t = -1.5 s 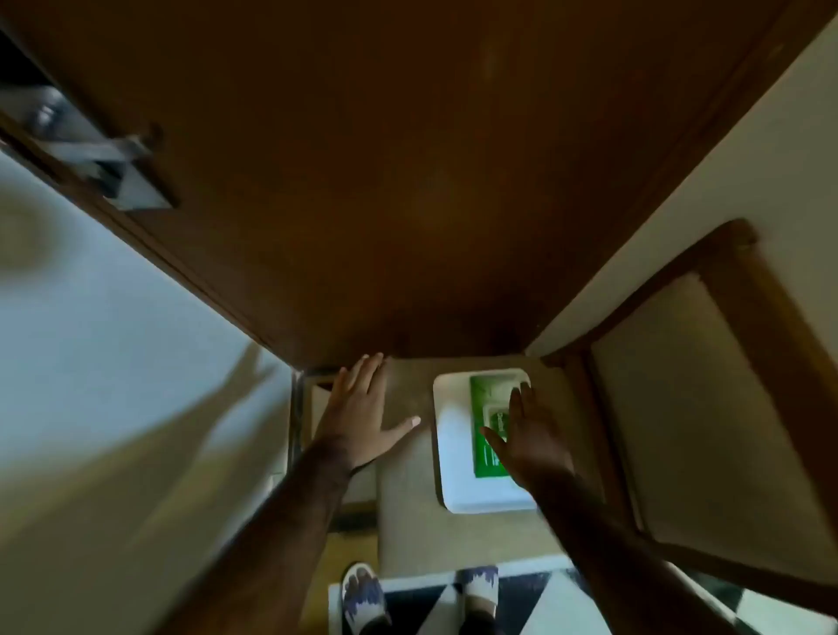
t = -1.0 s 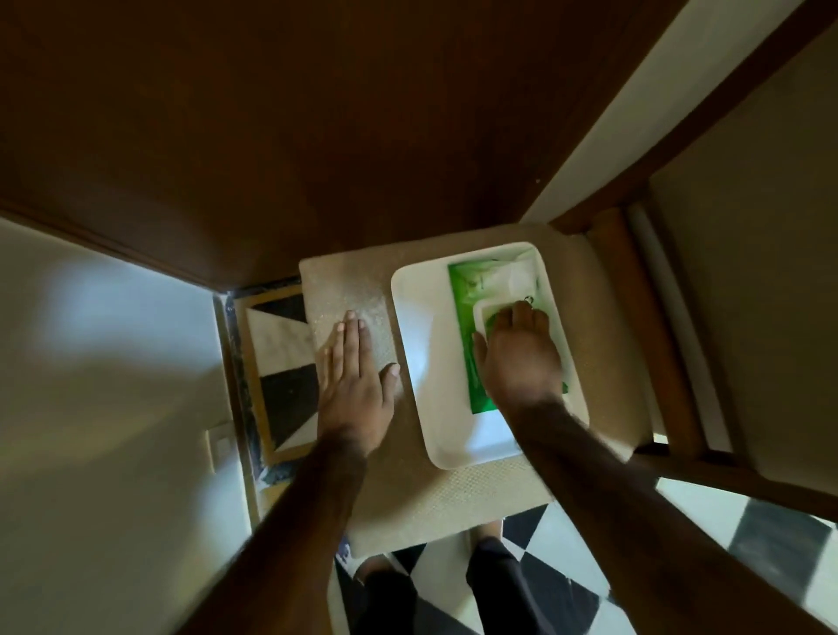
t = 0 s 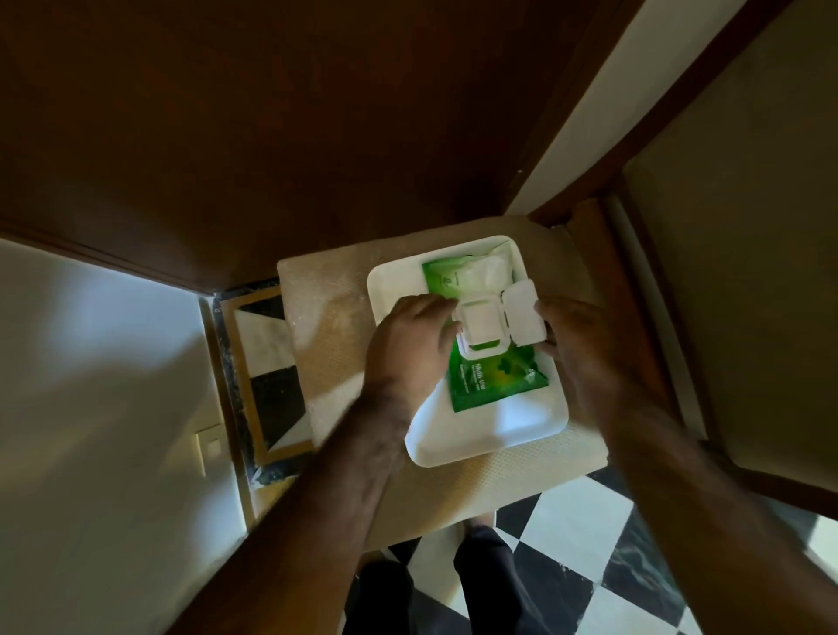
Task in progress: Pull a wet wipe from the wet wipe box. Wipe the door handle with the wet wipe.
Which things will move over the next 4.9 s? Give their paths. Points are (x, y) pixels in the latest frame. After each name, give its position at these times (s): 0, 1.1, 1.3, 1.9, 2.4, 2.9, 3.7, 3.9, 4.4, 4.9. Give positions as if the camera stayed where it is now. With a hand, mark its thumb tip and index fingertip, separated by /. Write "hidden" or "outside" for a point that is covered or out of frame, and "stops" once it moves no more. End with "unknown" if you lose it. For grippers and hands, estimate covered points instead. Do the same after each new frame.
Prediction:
white wet wipe: hidden (417, 306) (420, 306) outside hidden hidden hidden hidden hidden hidden
green wet wipe pack with flip lid: (484, 330) (479, 330) (479, 347) (479, 347) (479, 347) (479, 347) hidden hidden hidden hidden
left hand: (455, 323)/(448, 301) (411, 313)/(396, 302) (405, 318)/(403, 303) outside unknown
right hand: (536, 307)/(523, 315) (465, 360)/(471, 325) (420, 324)/(413, 326) outside unknown

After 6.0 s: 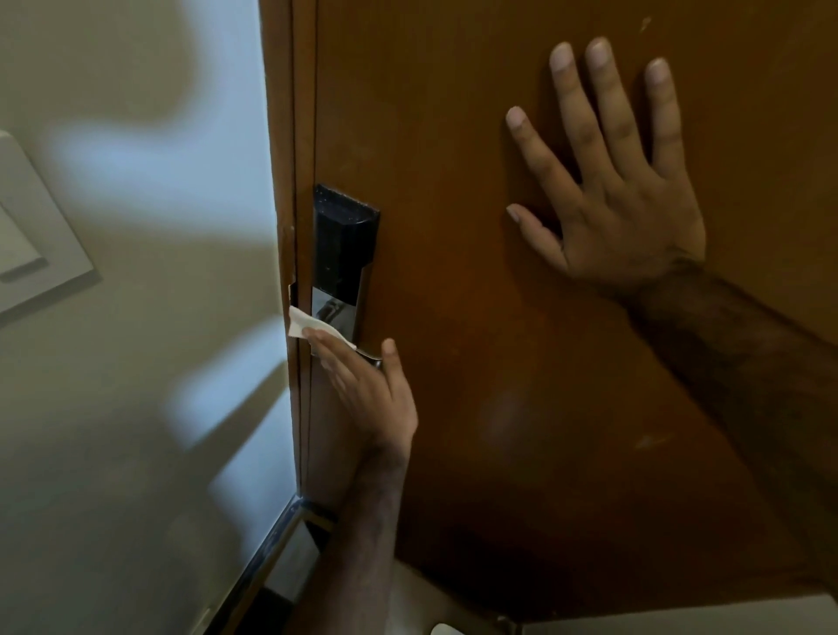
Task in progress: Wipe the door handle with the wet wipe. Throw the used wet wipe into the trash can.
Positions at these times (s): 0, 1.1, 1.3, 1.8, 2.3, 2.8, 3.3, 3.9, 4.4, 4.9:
white wet wipe: (316, 327) (357, 344) (348, 339) (349, 350) (321, 333) (378, 371) (410, 376) (432, 462) (463, 591) outside
left hand: (389, 340)/(320, 328) (423, 390)/(362, 350) (426, 356)/(353, 340) (427, 352)/(343, 345) (397, 332)/(318, 333) (367, 368)/(366, 365) (398, 380)/(396, 370) (426, 451)/(442, 437) (457, 561)/(464, 554) outside
right hand: (525, 190)/(538, 82) (523, 192)/(539, 83) (524, 192)/(538, 83) (524, 193)/(538, 84) (525, 191)/(539, 83) (525, 190)/(536, 83) (434, 348)/(453, 356) (490, 447)/(478, 435) (471, 579)/(468, 569) outside

